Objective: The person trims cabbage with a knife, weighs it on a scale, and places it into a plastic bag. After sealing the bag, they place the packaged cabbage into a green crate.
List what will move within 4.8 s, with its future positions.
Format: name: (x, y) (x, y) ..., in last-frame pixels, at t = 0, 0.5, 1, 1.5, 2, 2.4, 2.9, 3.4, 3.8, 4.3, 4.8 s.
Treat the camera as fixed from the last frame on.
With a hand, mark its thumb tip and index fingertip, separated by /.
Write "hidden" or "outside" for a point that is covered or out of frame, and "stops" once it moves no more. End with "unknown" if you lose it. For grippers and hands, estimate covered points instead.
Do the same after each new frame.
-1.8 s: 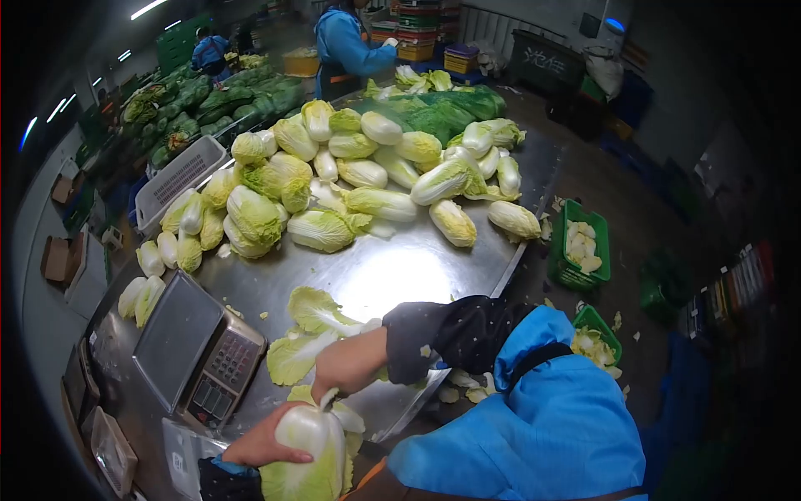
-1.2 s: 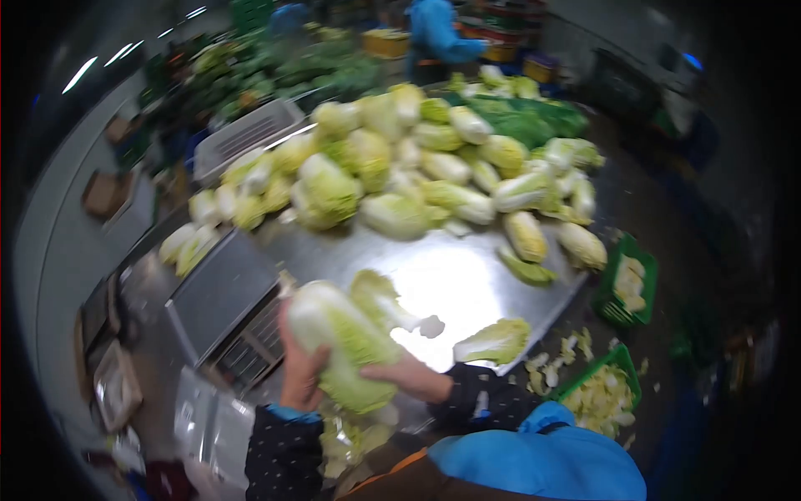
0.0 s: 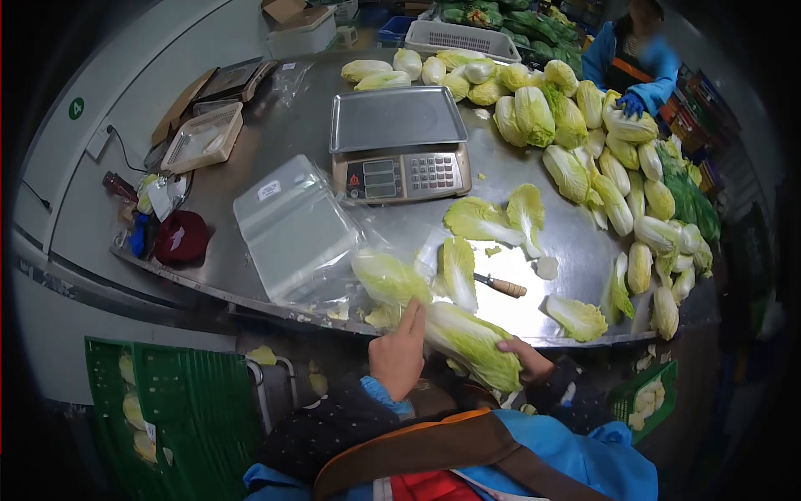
large pale green napa cabbage: (473, 344) (381, 328) (366, 301) (362, 320) (365, 334) (365, 334) (371, 325) (369, 247) (389, 120) (389, 126) (319, 124)
slim yellowish napa cabbage: (390, 278) (390, 278) (390, 278) (390, 278) (390, 278) (390, 278) (421, 323) (421, 244) (429, 117) (427, 113) (360, 109)
clear plastic bag: (390, 282) (385, 297) (386, 301) (391, 321) (396, 342) (393, 339) (397, 319) (395, 248) (408, 119) (408, 123) (340, 118)
left hand: (414, 348)/(422, 322) (410, 364)/(424, 328) (396, 382)/(424, 353) (391, 402)/(397, 411) (362, 411)/(350, 384) (370, 402)/(376, 385) (348, 332)/(355, 355) (362, 261)/(359, 240) (375, 111)/(375, 119) (352, 103)/(340, 134) (330, 128)/(302, 141)
right hand: (495, 347)/(475, 340) (406, 338)/(396, 308) (382, 325)/(378, 289) (380, 355)/(382, 313) (371, 429)/(377, 421) (556, 440)/(542, 425) (444, 318)/(443, 335) (437, 261)/(430, 241) (434, 95)/(436, 103) (468, 79)/(472, 100) (370, 103)/(368, 104)

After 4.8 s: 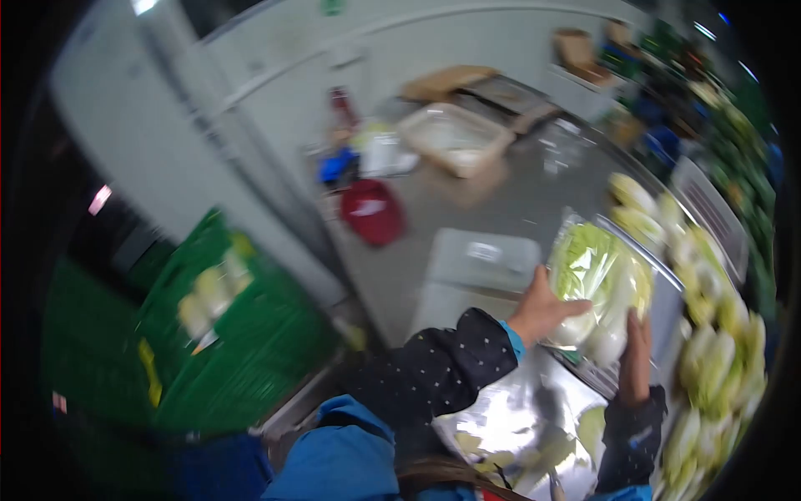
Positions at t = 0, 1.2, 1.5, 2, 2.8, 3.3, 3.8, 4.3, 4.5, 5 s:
large pale green napa cabbage: (579, 278) (172, 333) (182, 340) (165, 349) hidden hidden hidden hidden hidden hidden
slim yellowish napa cabbage: (622, 307) (178, 324) (188, 326) (175, 343) hidden hidden hidden hidden hidden hidden
clear plastic bag: (599, 291) (175, 330) (186, 334) (169, 347) hidden hidden hidden hidden hidden hidden
clear plastic bag: hidden hidden hidden hidden hidden hidden (448, 282) (469, 322) (474, 323) (493, 320)
stack of clear plastic bags: (476, 278) (476, 278) (476, 278) (476, 278) (476, 278) (482, 286) (425, 290) (455, 281) (456, 276) (451, 266)
left hand: (586, 303)/(552, 273) (166, 335)/(168, 329) (178, 344)/(174, 339) (168, 347)/(145, 336) (431, 304)/(414, 279) (442, 334)/(438, 296) (400, 270)/(409, 243) (410, 298)/(420, 273) (428, 316)/(431, 305) unknown
right hand: (634, 312)/(629, 295) (218, 344)/(225, 333) (227, 353)/(235, 343) (240, 351)/(239, 349) (528, 390)/(548, 383) (495, 327)/(519, 330) (455, 259)/(472, 243) (499, 326)/(526, 313) (577, 392)/(597, 382) unknown

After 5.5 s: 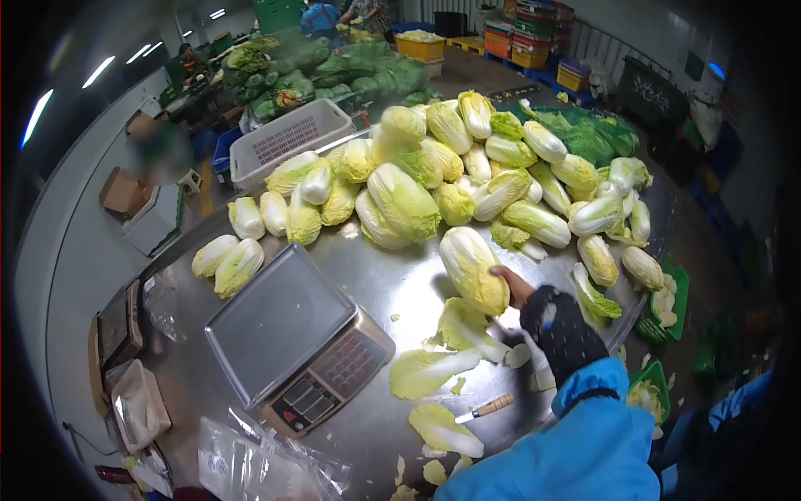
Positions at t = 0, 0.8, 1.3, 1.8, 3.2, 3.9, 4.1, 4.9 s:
yellow-tipped napa cabbage: (474, 269) (289, 330) (302, 337) (302, 337) (424, 455) (456, 450) (418, 470) (456, 397)
clear plastic bag: (285, 461) (283, 482) (286, 480) (287, 487) (275, 499) stops
broad cabbage leaf: (427, 372) (419, 384) (413, 393) (410, 404) stops
left hand: outside outside outside outside (403, 487)/(394, 472) (412, 467)/(389, 436) (411, 499)/(380, 445) outside
right hand: (495, 277)/(471, 280) (303, 365)/(275, 316) (419, 399)/(416, 375) (334, 358)/(365, 318) (428, 492)/(419, 447) (472, 494)/(430, 448) (438, 499)/(443, 435) (483, 408)/(443, 406)

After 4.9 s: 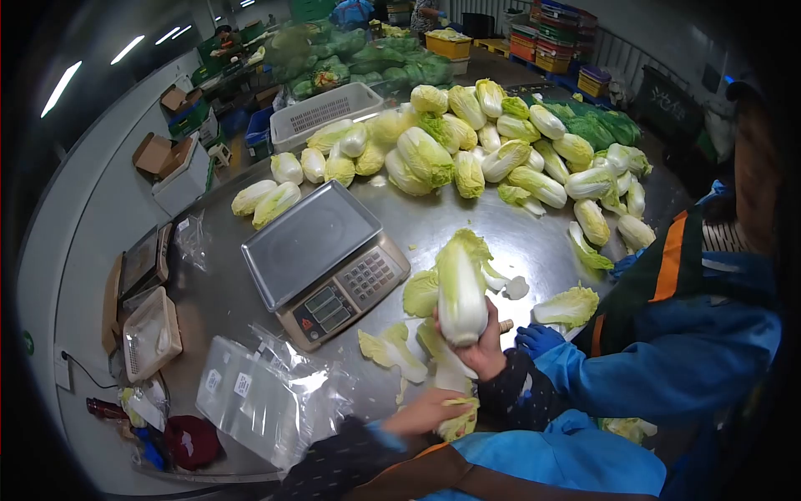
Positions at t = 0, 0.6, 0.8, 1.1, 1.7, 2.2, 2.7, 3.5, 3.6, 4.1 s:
yellow-tipped napa cabbage: (461, 291) (395, 330) (373, 377) (352, 266) (347, 237) (347, 237) (347, 237) (337, 252) (340, 293) (406, 429)
clear plastic bag: (285, 403) (285, 403) (285, 403) (285, 403) (292, 405) (297, 403) (303, 405) (287, 388) (284, 388) (312, 412)
curled cabbage leaf: (458, 417) (450, 374) stops
left hand: (456, 409)/(461, 405) (387, 378)/(369, 330) (365, 387)/(355, 363) (279, 395)/(275, 389) (309, 434)/(307, 431) (308, 433)/(301, 428) (321, 425)/(318, 421) (306, 415)/(289, 387) (346, 411)/(337, 394) (387, 451)/(370, 413)
right hand: (483, 296)/(449, 293) (469, 349)/(445, 244) (423, 393)/(363, 324) (365, 269)/(362, 256) (371, 339)/(366, 327) (363, 419)/(347, 406) (374, 412)/(366, 404) (344, 260)/(337, 229) (367, 295)/(344, 283) (419, 432)/(403, 405)

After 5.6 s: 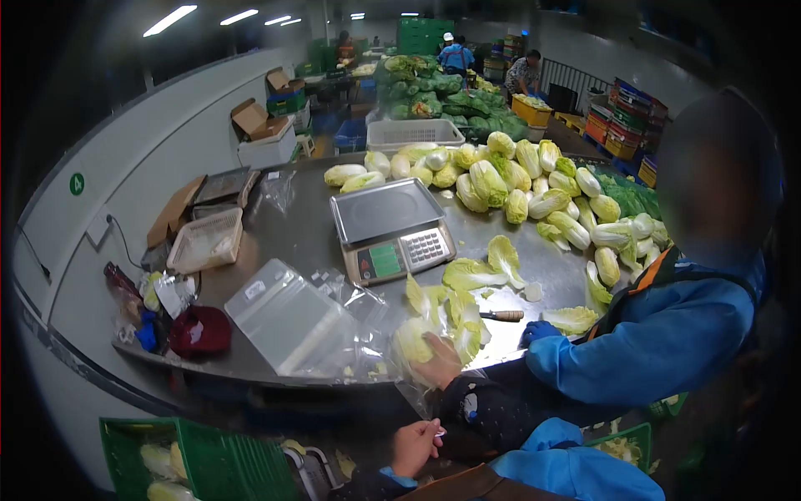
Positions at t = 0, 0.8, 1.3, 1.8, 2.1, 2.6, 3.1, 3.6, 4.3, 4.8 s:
yellow-tipped napa cabbage: (417, 347) (418, 358) (418, 358) (418, 358) (418, 358) (418, 358) (407, 319) (405, 371) (416, 363) (423, 359)
clear plastic bag: (413, 357) (433, 380) (439, 381) (436, 383) (430, 381) (427, 367) (414, 310) (414, 369) (418, 360) (418, 356)
left hand: (440, 423)/(445, 434) (427, 444)/(430, 440) (423, 418)/(432, 395) (411, 422)/(423, 409) (404, 420)/(416, 407) (400, 415)/(407, 402) (354, 268)/(370, 272) (360, 359)/(376, 384) (402, 383)/(393, 359) (397, 368)/(401, 343)
right hand: (415, 360)/(431, 334) (459, 421)/(467, 392) (422, 440)/(426, 431) (533, 420)/(530, 408) (473, 389)/(462, 362) (478, 375)/(466, 371) (466, 247)/(444, 264) (450, 337)/(450, 359) (438, 350)/(431, 337) (451, 362)/(434, 333)

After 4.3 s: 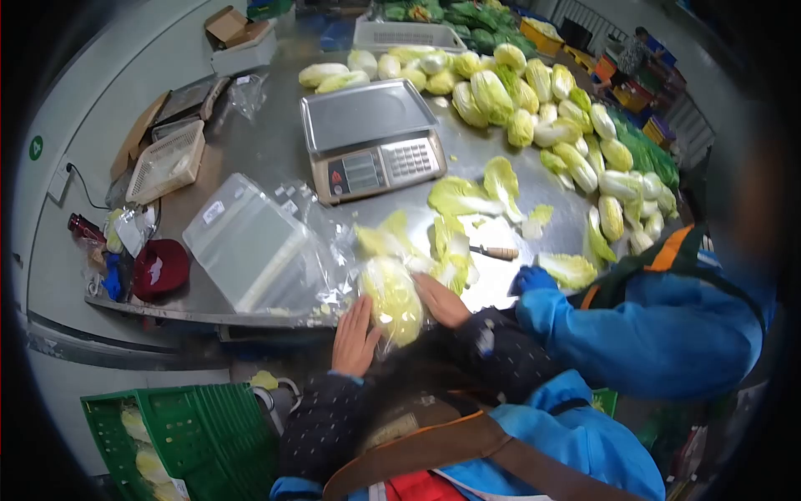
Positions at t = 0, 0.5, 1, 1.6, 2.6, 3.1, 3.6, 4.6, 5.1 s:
yellow-tipped napa cabbage: (390, 301) (400, 298) (178, 380) outside hidden hidden hidden hidden hidden
clear plastic bag: (393, 302) (393, 297) (155, 392) outside hidden hidden hidden hidden hidden
green and white napa cabbage: (521, 128) (521, 128) (521, 128) (521, 128) (521, 128) (524, 121) (518, 134) (405, 104) (386, 265)
clear plastic bag: hidden hidden hidden hidden (284, 259) (276, 257) (271, 242) (300, 213) (327, 202)
left hand: (374, 331)/(363, 301) (368, 311)/(373, 282) (140, 424)/(150, 399) outside (252, 269)/(246, 263) (255, 273)/(249, 268) (239, 276)/(242, 272) (280, 232)/(282, 194) (335, 260)/(336, 206)
right hand: (417, 290)/(410, 272) (431, 306)/(414, 270) (267, 315)/(239, 291) (215, 458)/(202, 448) (335, 335)/(322, 319) (518, 134)/(544, 127) (534, 145)/(517, 140) (409, 122)/(417, 87) (407, 253)/(385, 240)

